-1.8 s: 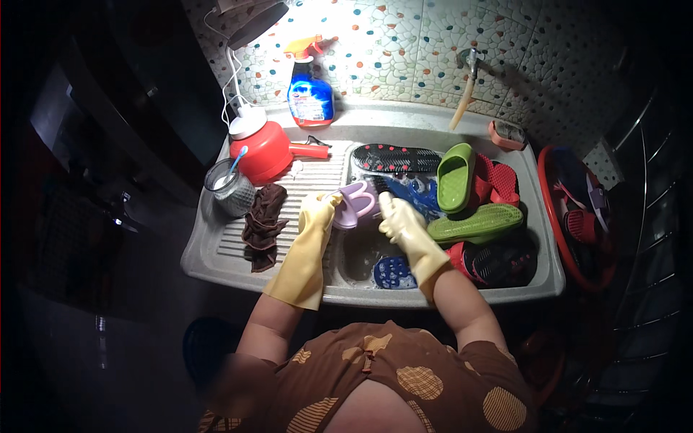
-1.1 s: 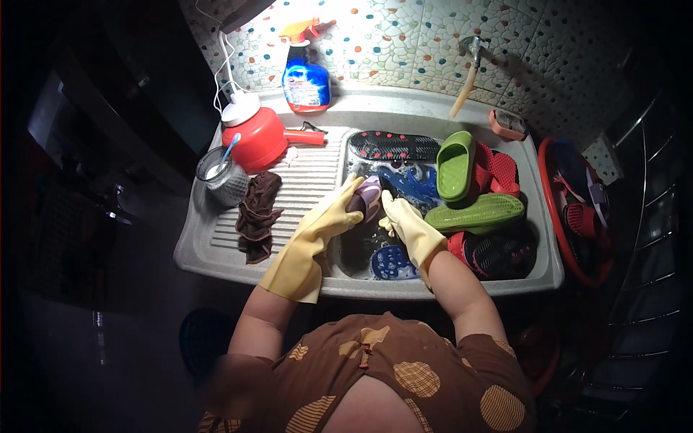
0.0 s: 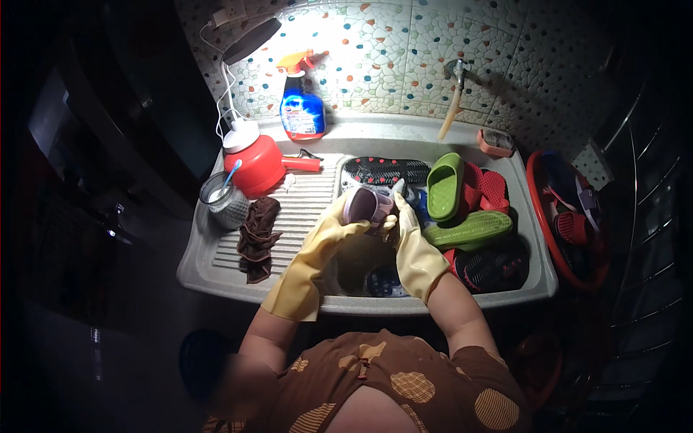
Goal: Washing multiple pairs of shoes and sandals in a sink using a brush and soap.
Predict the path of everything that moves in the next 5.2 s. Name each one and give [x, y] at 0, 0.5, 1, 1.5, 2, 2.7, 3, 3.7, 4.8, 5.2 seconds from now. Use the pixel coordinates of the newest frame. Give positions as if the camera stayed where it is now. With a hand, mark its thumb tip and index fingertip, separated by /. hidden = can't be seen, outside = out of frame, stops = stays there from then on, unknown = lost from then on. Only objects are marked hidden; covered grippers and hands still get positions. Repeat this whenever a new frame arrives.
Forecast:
lilac slide sandal: [368, 205] [351, 223] [358, 227] [353, 218] [352, 215] [360, 206] [359, 212] [381, 216] [371, 247] [376, 230]
black scrub brush with white bristles: [398, 189] [376, 220] [357, 194] [373, 207] [381, 206] [355, 206] [361, 195] [398, 210] [371, 217] [381, 221]
left hand: [366, 221]/[361, 192] [341, 208]/[338, 196] [350, 214]/[347, 198] [343, 210]/[336, 192] [343, 221]/[341, 205] [338, 226]/[343, 203] [341, 225]/[346, 203] [360, 234]/[363, 216] [376, 231]/[371, 206] [376, 231]/[371, 201]
right hand: [396, 190]/[386, 201] [381, 219]/[387, 235] [371, 198]/[376, 217] [383, 208]/[378, 237] [390, 206]/[388, 231] [367, 207]/[380, 234] [373, 193]/[386, 217] [406, 183]/[390, 200] [381, 221]/[383, 207] [389, 233]/[394, 220]

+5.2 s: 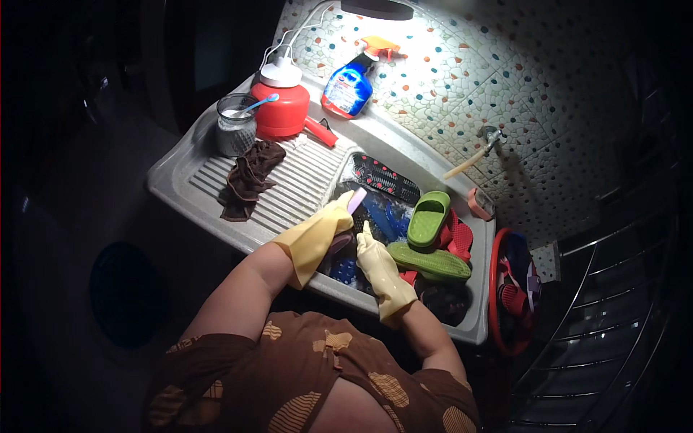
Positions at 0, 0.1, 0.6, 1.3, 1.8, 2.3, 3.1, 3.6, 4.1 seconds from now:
black scrub brush with white bristles: [361, 219] [365, 229] [361, 214] [359, 209] [386, 197] [378, 198] [362, 207] [371, 199] [386, 195]
right hand: [365, 233]/[371, 223] [367, 236]/[375, 229] [372, 220]/[367, 245] [377, 203]/[379, 221] [390, 203]/[391, 221] [380, 204]/[380, 221] [376, 208]/[378, 228] [374, 207]/[375, 227] [385, 203]/[383, 226]

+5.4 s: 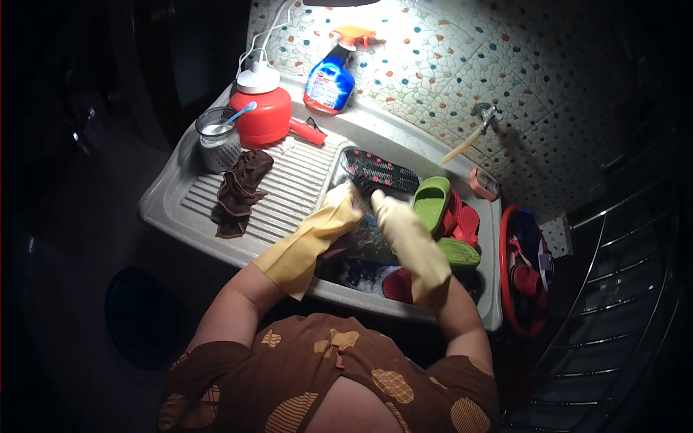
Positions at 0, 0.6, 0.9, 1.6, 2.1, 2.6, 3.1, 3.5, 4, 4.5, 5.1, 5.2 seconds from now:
lilac slide sandal: [338, 240] [362, 210] [361, 212] [358, 217] [353, 218] [353, 211] [335, 210] [339, 218] [332, 207] [337, 213] [335, 211] [335, 205]
black scrub brush with white bristles: [366, 187] [371, 191] [362, 193] [361, 189] [368, 188] [368, 178] [358, 199] [361, 213] [353, 201] [361, 206] [352, 202] [356, 195]
left hand: [363, 207]/[366, 191] [366, 211]/[374, 194] [365, 211]/[373, 195] [361, 210]/[371, 189] [366, 211]/[362, 208] [351, 214]/[360, 198] [328, 215]/[326, 206] [329, 221]/[338, 207] [326, 215]/[329, 203] [325, 217]/[331, 203] [332, 189]/[325, 191] [328, 176]/[321, 185]
right hand: [383, 188]/[382, 205] [388, 193]/[391, 213] [382, 194]/[385, 212] [383, 192]/[381, 211] [384, 198]/[381, 217] [385, 187]/[378, 212] [365, 202]/[357, 226] [369, 212]/[364, 238] [363, 205]/[347, 234] [368, 210]/[364, 235] [367, 203]/[361, 230] [370, 198]/[365, 220]

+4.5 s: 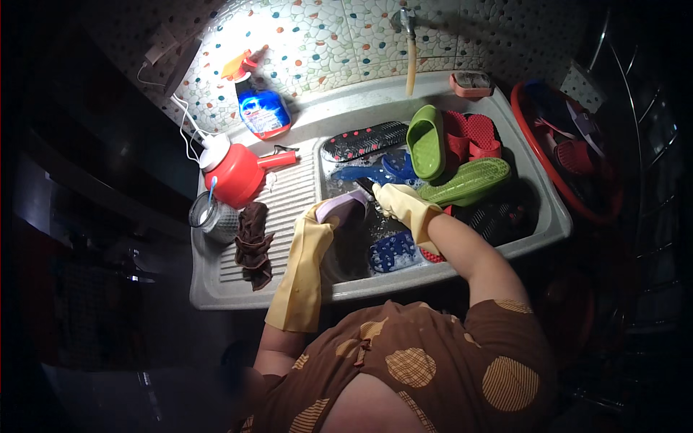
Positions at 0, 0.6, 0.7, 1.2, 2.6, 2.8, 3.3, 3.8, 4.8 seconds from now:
lilac slide sandal: [343, 209] [340, 209] [337, 204] [345, 177] [365, 168] [370, 169] [368, 167] [368, 169] [365, 175]
black scrub brush with white bristles: [366, 187] [350, 191] [349, 183] [362, 162] [338, 183] [353, 191] [338, 178] [339, 184] [353, 194]
left hand: [334, 220]/[334, 204] [321, 194]/[322, 198] [311, 186]/[316, 195] [304, 182]/[324, 174] [320, 172]/[341, 178] [328, 173]/[345, 182] [329, 173]/[345, 181] [330, 176]/[347, 182] [335, 177]/[347, 184]
right hand: [374, 186]/[386, 210] [364, 182]/[376, 209] [362, 177]/[374, 198] [376, 178]/[369, 163] [352, 200]/[370, 204] [364, 198]/[385, 211] [354, 190]/[371, 210] [355, 199]/[374, 212] [368, 205]/[387, 215]

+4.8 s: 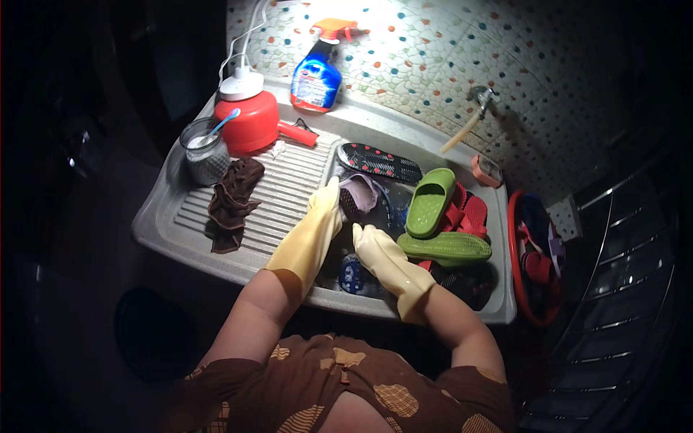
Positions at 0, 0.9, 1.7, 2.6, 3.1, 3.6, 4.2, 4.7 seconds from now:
lilac slide sandal: [357, 194] [349, 187] [354, 189] [351, 184] [364, 207] [354, 199] [344, 199] [343, 201]
black scrub brush with white bristles: [349, 206] [357, 188] [412, 173] [383, 176] [415, 169] [408, 167] [351, 184] [351, 182]
left hand: [332, 180]/[335, 191] [334, 163]/[330, 170] [326, 162]/[326, 164] [343, 162]/[353, 163] [354, 170]/[384, 192] [352, 182]/[367, 186] [336, 172]/[352, 176] [337, 176]/[350, 181]
right hand: [360, 223]/[366, 239] [369, 200]/[361, 226] [398, 186]/[391, 195] [378, 187]/[370, 196] [405, 187]/[397, 192] [405, 183]/[398, 187] [359, 190]/[360, 208] [352, 185]/[353, 201]

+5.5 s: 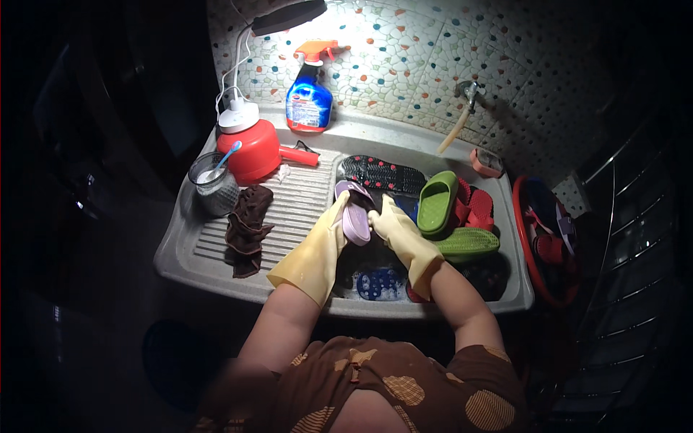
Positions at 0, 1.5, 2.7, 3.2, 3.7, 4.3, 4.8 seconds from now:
black scrub brush with white bristles: [366, 205] [355, 200] [362, 207] [361, 202] [360, 201] [400, 233] [383, 212]
right hand: [375, 206]/[383, 202] [353, 223]/[360, 213] [357, 228]/[362, 223] [359, 218]/[364, 219] [352, 218]/[360, 215] [424, 241]/[416, 240] [393, 235]/[396, 215]

